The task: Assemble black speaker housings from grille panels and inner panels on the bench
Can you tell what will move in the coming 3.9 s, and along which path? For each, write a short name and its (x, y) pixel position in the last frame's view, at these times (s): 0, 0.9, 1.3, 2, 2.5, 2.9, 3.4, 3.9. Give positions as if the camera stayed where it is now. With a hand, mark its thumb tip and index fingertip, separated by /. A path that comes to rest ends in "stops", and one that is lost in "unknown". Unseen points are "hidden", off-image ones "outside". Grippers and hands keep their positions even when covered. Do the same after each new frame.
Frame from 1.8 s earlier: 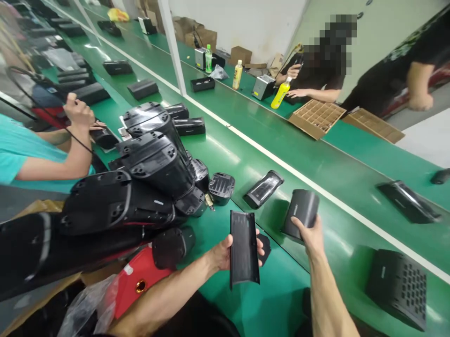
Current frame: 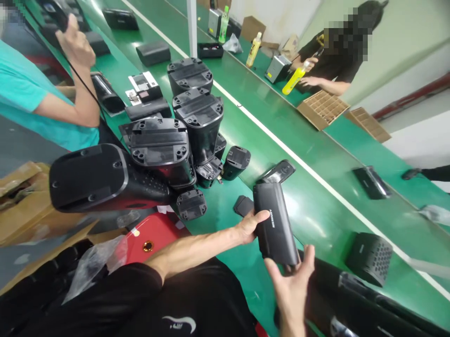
black curved grille panel with lining: (262, 229) (273, 254) (269, 244) (267, 267) (259, 258) (255, 253) (336, 197) (338, 201)
black curved housing panel with logo: (277, 223) (291, 246) (277, 232) (277, 257) (270, 250) (266, 249) (323, 198) (322, 196)
black curved housing panel: (277, 173) (277, 173) (277, 173) (277, 173) (277, 173) (277, 173) (277, 173) (319, 183)
left hand: (271, 214)/(274, 211) (273, 222)/(272, 199) (268, 218)/(278, 231) (251, 248)/(253, 215) (253, 225)/(252, 211) (255, 213)/(249, 209) (243, 207)/(242, 203) (248, 203)/(248, 196)
right hand: (269, 247)/(307, 238) (288, 268)/(306, 260) (291, 277)/(319, 256) (284, 279)/(297, 260) (274, 271)/(281, 258) (267, 274)/(273, 262) (342, 204)/(322, 200) (283, 191)/(299, 201)

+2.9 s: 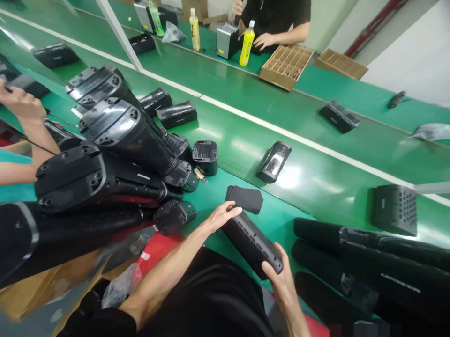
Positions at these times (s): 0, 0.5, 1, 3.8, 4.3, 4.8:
black curved grille panel with lining: (250, 245) (318, 158) (321, 162) hidden hidden hidden
black curved housing panel with logo: (259, 238) (306, 164) (305, 162) hidden hidden hidden
left hand: (239, 206)/(236, 201) (232, 201)/(230, 197) (235, 195)/(234, 188) (291, 330)/(278, 312) (235, 299)/(230, 285) unknown
right hand: (267, 262)/(275, 245) (326, 163)/(307, 165) (265, 171)/(286, 174) unknown

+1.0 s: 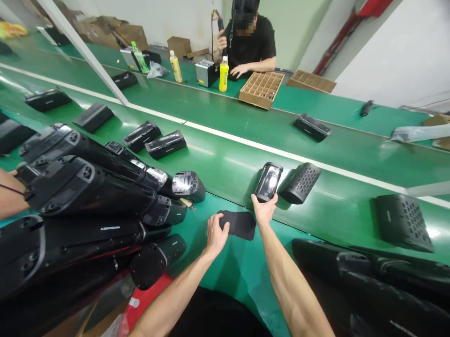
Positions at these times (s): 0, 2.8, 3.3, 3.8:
left hand: (225, 224)/(223, 216) outside outside unknown

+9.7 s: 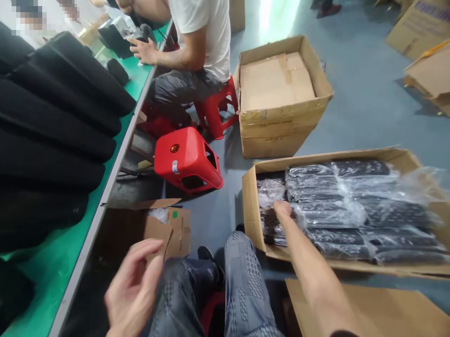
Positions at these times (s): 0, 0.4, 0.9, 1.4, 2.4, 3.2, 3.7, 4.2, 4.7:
crumpled clear plastic wrap: hidden (253, 230) (246, 234) (269, 204) (275, 222) (271, 228) (286, 248) (270, 266) (282, 234)
black perforated grille panel: hidden hidden hidden hidden hidden hidden (316, 230) (291, 228) hidden

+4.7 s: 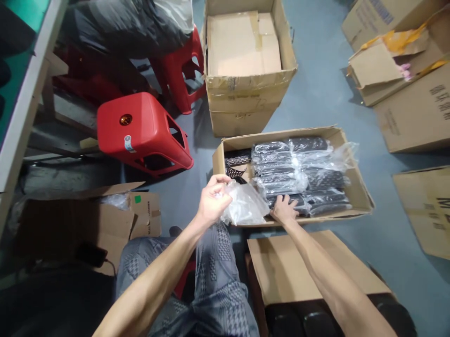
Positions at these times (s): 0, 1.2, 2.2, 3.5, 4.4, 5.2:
crumpled clear plastic wrap: (240, 204) (233, 221) (234, 230) (233, 215) (232, 232) (228, 237)
stack of black perforated grille panels: hidden (311, 207) (294, 217) (287, 204) (271, 206) (263, 209)
clear plastic bag: hidden (311, 205) (299, 216) (298, 200) (274, 213) (318, 239)
left hand: (230, 196)/(220, 201) (240, 196)/(237, 203) (245, 212)/(240, 203) (224, 215)/(224, 214) (244, 203)/(241, 204) (235, 210)/(239, 203)

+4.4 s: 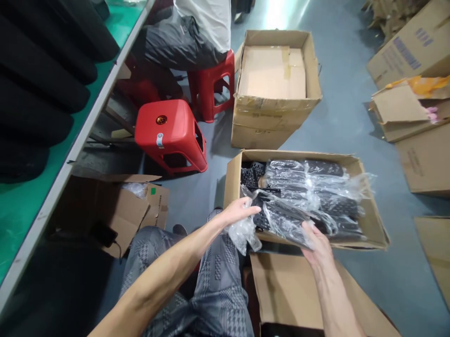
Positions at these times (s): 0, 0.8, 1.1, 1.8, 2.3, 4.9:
crumpled clear plastic wrap: (243, 234) (239, 238) (246, 229) (245, 229) (252, 207) (234, 196)
stack of black perforated grille panels: (283, 219) (275, 219) (264, 211) (266, 204) hidden hidden
clear plastic bag: (290, 221) (330, 256) (346, 270) (330, 248) (296, 245) (306, 280)
left hand: (259, 209)/(255, 210) (251, 213)/(253, 209) (251, 208)/(249, 206) (245, 203)/(245, 199) (282, 219)/(284, 218) (228, 177)/(226, 178)

